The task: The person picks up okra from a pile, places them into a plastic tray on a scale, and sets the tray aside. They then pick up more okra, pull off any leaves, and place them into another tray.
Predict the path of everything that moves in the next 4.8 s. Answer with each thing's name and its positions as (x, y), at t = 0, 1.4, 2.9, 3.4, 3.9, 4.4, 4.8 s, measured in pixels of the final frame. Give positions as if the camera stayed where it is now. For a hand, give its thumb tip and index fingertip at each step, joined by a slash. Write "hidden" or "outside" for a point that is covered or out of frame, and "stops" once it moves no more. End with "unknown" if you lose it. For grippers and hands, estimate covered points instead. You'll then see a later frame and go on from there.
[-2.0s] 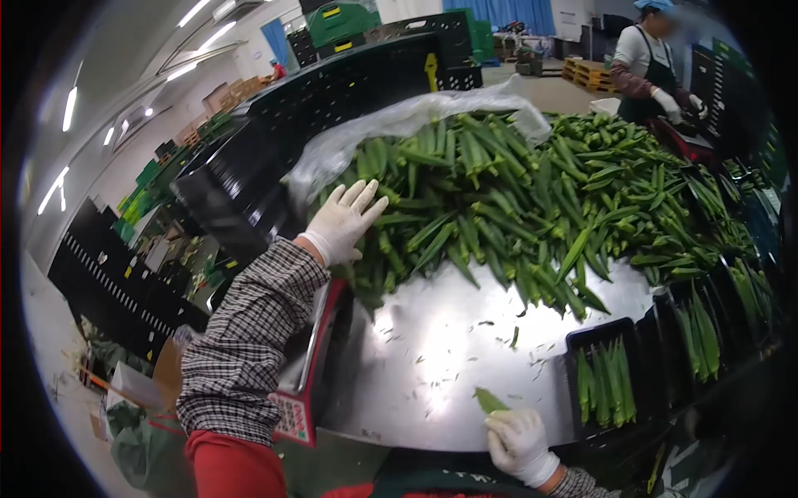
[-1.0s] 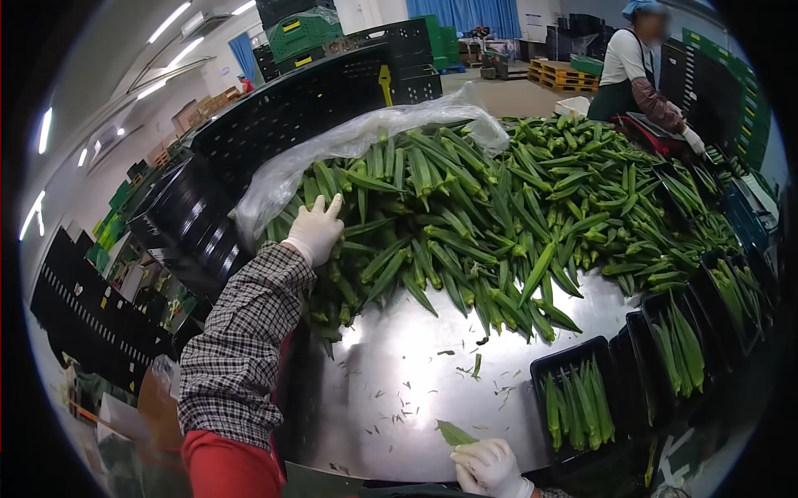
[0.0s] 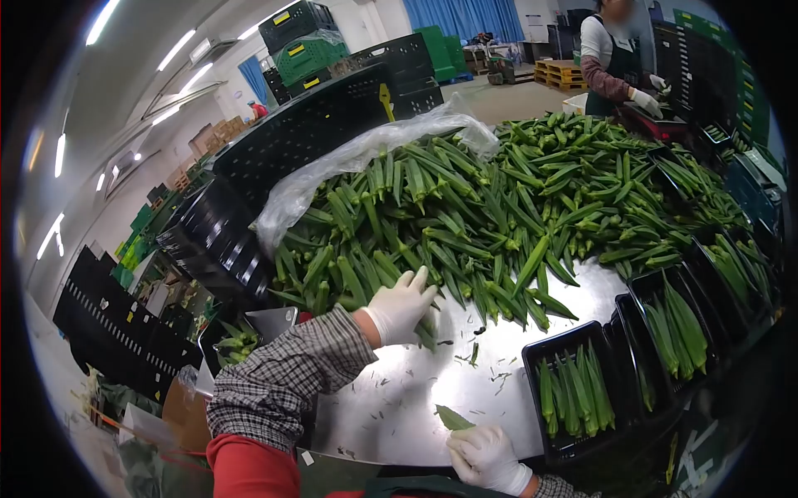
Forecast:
single okra pod: (424, 326) (494, 465) hidden hidden hidden hidden hidden
bunch of okra pods: hidden hidden hidden (379, 388) (334, 430) (323, 417) (357, 418)
left hand: (421, 318)/(420, 285) (470, 483)/(463, 477) (352, 423)/(359, 421) (355, 432)/(334, 412) (313, 417)/(330, 408) (306, 413)/(317, 395) (343, 407)/(364, 400)
right hand: (456, 450)/(452, 444) (509, 471)/(506, 441) (392, 295)/(408, 288) (398, 399)/(402, 388) (383, 431)/(380, 415) (399, 346)/(405, 314) (403, 379)/(385, 353)

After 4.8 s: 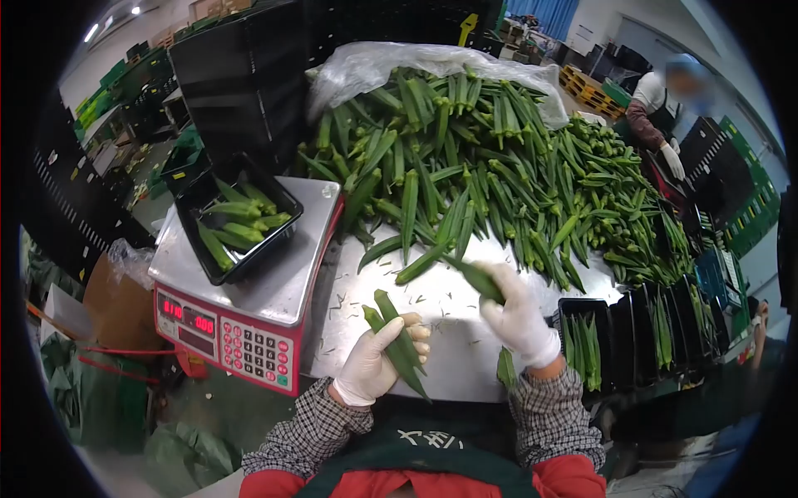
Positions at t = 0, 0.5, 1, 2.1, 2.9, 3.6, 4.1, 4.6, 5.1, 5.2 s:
black plastic tray: (238, 218) (238, 218) (238, 218) (238, 218) (244, 219) (362, 254) (594, 350) stops
bunch of okra pods: (397, 340) (417, 348) (406, 380) (219, 217) (219, 217) (357, 263) (598, 352) stops
left hand: (396, 325)/(416, 319) (418, 335)/(442, 327) (422, 387)/(434, 343) (170, 180)/(182, 171) (207, 170)/(214, 163) (277, 220)/(270, 221) (586, 294)/(584, 286) (534, 168)/(536, 146) (258, 17)/(246, 17) (245, 22)/(234, 25)
right hand: (487, 301)/(475, 268) (482, 353)/(465, 318) (430, 399)/(391, 359) (424, 330)/(420, 274) (410, 325)/(397, 283) (427, 332)/(435, 279) (594, 417)/(597, 399) (521, 414)/(513, 397) (503, 376)/(500, 367) (503, 376)/(500, 367)

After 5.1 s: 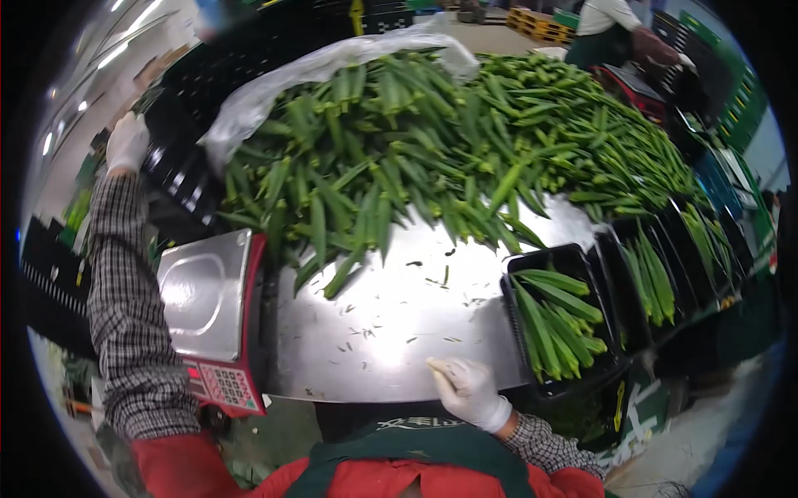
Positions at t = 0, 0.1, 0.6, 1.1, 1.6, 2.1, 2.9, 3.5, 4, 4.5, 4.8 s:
black plastic tray: (160, 124) (153, 124) (109, 206) (183, 298) stops
left hand: (142, 122)/(136, 123) (135, 130)/(131, 134) (127, 251)/(109, 242) (288, 213)/(261, 181) (314, 177)/(276, 168) (325, 179)/(283, 170) (425, 226)/(368, 196) (349, 247)/(308, 241) (365, 275)/(346, 267) (141, 173)/(115, 127) (317, 325)/(303, 291)
right hand: (441, 373)/(433, 365) (441, 372)/(433, 365) (438, 372)/(430, 367) (436, 376)/(428, 370) (436, 380)/(429, 373) (435, 378)/(428, 373) (437, 376)/(430, 374) (435, 380)/(428, 375) (433, 380)/(427, 380) (428, 383)/(431, 358) (421, 381)/(433, 342)

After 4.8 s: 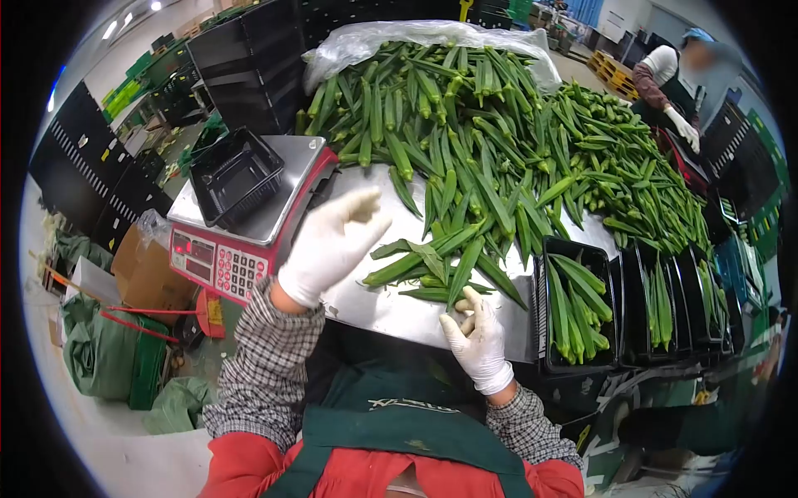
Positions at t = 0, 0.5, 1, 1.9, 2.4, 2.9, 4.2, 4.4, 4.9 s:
bunch of okra pods: (464, 270) (476, 263) (353, 265) (333, 291) (349, 294) (374, 296) (373, 276) (367, 267) (226, 171)
left hand: (385, 221)/(379, 192) (390, 213)/(389, 198) (352, 240)/(370, 238) (317, 266)/(341, 260) (346, 271)/(361, 255) (369, 266)/(383, 254) (378, 260)/(392, 247) (377, 265)/(379, 239) (225, 186)/(234, 144)
right hand: (443, 321)/(467, 287) (483, 306)/(484, 284) (419, 306)/(427, 268) (412, 253)/(407, 232) (435, 269)/(443, 249) (416, 302)/(419, 281) (442, 316)/(431, 316) (424, 306)/(411, 282) (444, 308)/(430, 301)

